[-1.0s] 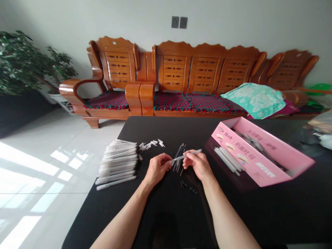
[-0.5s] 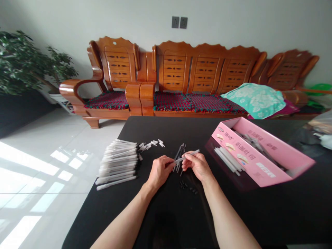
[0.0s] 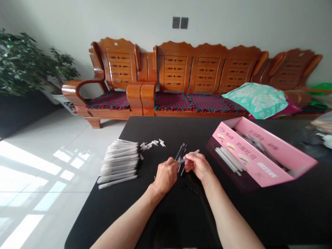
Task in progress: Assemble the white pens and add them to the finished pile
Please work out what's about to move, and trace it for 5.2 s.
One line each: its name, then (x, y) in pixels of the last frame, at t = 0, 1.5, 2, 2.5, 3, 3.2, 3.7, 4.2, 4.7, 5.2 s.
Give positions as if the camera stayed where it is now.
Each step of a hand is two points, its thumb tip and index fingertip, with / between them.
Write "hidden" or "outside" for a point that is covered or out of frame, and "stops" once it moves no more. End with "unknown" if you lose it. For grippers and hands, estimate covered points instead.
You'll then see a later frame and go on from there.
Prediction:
white pen: hidden hidden hidden (209, 154) (204, 152) (202, 152) (207, 149) (206, 149) (200, 151) (199, 151)
left hand: (178, 164)/(177, 170) (119, 153)/(121, 149) (152, 148)/(154, 146) (163, 158)/(165, 156) (173, 164)/(172, 164) (169, 162)/(169, 165) (167, 159)/(168, 161) (168, 159)/(170, 161) (170, 155)/(170, 158) (160, 176)/(158, 175)
right hand: (186, 155)/(185, 157) (217, 151)/(218, 148) (224, 157)/(224, 160) (212, 158)/(212, 158) (206, 156)/(206, 157) (204, 155)/(204, 155) (206, 146)/(202, 147) (204, 146)/(201, 148) (199, 149)/(197, 151) (199, 150)/(195, 150)

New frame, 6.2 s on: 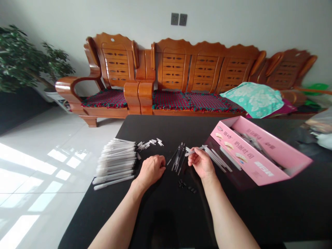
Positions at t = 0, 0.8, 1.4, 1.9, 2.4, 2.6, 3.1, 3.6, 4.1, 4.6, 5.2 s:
white pen: (195, 151) (194, 151) (190, 153) (189, 154) (188, 154) (188, 154) (188, 153) (188, 153) (187, 154) (189, 153) (185, 156)
small black pen tip: hidden hidden (174, 162) (174, 161) (174, 161) (175, 161) (174, 160) (174, 160) (175, 161) (182, 166) (182, 173)
left hand: (162, 168)/(164, 167) (167, 160)/(169, 159) (174, 160)/(172, 159) (176, 160)/(172, 161) (177, 160)/(173, 161) (178, 162)/(173, 163) (175, 156)/(176, 165) (176, 157)/(175, 166) (178, 162)/(173, 165) (163, 150)/(163, 151) (164, 149)/(162, 138)
right hand: (195, 149)/(192, 150) (194, 149)/(191, 150) (188, 153)/(185, 153) (186, 155)/(183, 154) (186, 154)/(182, 154) (185, 153)/(182, 154) (185, 153)/(182, 154) (185, 154)/(181, 155) (184, 154)/(181, 155) (188, 151)/(186, 156) (183, 154)/(182, 159)

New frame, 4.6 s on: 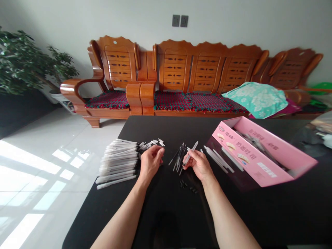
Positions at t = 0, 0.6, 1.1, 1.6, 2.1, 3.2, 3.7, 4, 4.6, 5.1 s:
white pen: (190, 154) (186, 156) (187, 157) (187, 156) (186, 156) (179, 161) (180, 160) (177, 158) (142, 146) hidden
small black pen tip: (183, 167) (184, 173) (182, 174) hidden hidden hidden hidden hidden hidden hidden
left hand: (165, 151)/(164, 151) (166, 149)/(164, 139) (165, 148)/(162, 142) (163, 156)/(163, 153) (165, 152)/(165, 152) (172, 152)/(171, 152) (175, 153)/(174, 152) (171, 150)/(171, 149) (132, 143)/(132, 140) (106, 149)/(105, 150)
right hand: (189, 151)/(187, 156) (184, 155)/(183, 159) (184, 155)/(183, 159) (185, 154)/(182, 157) (185, 154)/(180, 155) (180, 162)/(180, 169) (183, 161)/(180, 167) (180, 160)/(177, 165) (196, 149)/(191, 149) (207, 150)/(206, 149)

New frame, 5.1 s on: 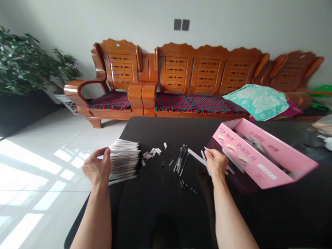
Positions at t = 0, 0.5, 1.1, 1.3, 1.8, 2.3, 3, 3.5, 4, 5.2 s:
white pen: hidden (201, 156) (197, 149) (197, 149) (206, 148) (205, 149) (204, 150) (201, 150) (193, 152) (190, 153)
small black pen tip: (162, 164) (162, 164) hidden hidden hidden hidden hidden hidden (178, 161) (178, 160)
left hand: (108, 149)/(107, 150) (105, 150)/(102, 150) (168, 156)/(169, 158) (173, 163)/(172, 165) (171, 159)/(172, 162) (173, 161)/(174, 164) (165, 153)/(168, 150) (164, 166)/(165, 166) (180, 160)/(178, 160) (180, 162)/(178, 160)
right hand: (208, 151)/(207, 151) (202, 158)/(204, 158) (194, 151)/(195, 153) (194, 151)/(196, 153) (206, 147)/(202, 148) (205, 147)/(202, 148) (203, 148)/(202, 149) (202, 148)/(200, 149) (193, 151)/(190, 151) (189, 152)/(188, 156)

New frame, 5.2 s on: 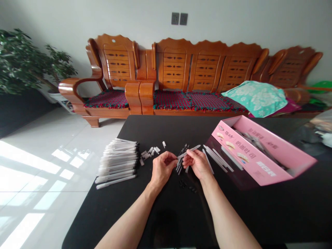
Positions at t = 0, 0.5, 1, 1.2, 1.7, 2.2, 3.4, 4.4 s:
translucent pen cap: hidden hidden hidden hidden hidden hidden (161, 154) (172, 160)
left hand: (179, 160)/(176, 159) (178, 158)/(175, 162) (180, 160)/(175, 162) (176, 156)/(177, 163) (177, 157)/(177, 165) (180, 161)/(177, 166) (161, 154)/(160, 155) (174, 159)/(177, 158)
right hand: (188, 150)/(187, 154) (187, 151)/(186, 153) (188, 150)/(186, 153) (188, 150)/(186, 153) (187, 150)/(186, 153) (187, 151)/(185, 154) (195, 148)/(192, 147) (190, 150)/(190, 150)

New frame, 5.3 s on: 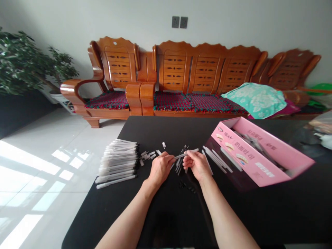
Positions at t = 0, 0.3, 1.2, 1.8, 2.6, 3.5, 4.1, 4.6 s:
white pen: (185, 155) (149, 158) (118, 186) stops
white pen: hidden hidden hidden (197, 159) (201, 150) (207, 148) (195, 151) (205, 149)
thin ink refill: hidden hidden hidden (178, 159) (178, 152) (186, 157) (184, 159) hidden
left hand: (174, 158)/(176, 161) (141, 163)/(144, 161) (108, 194)/(110, 184) (168, 163)/(169, 163) (171, 162)/(174, 160) (173, 165)/(177, 165) (179, 165)/(181, 162) (182, 176)/(186, 175)
right hand: (190, 150)/(188, 152) (203, 146)/(198, 147) unknown

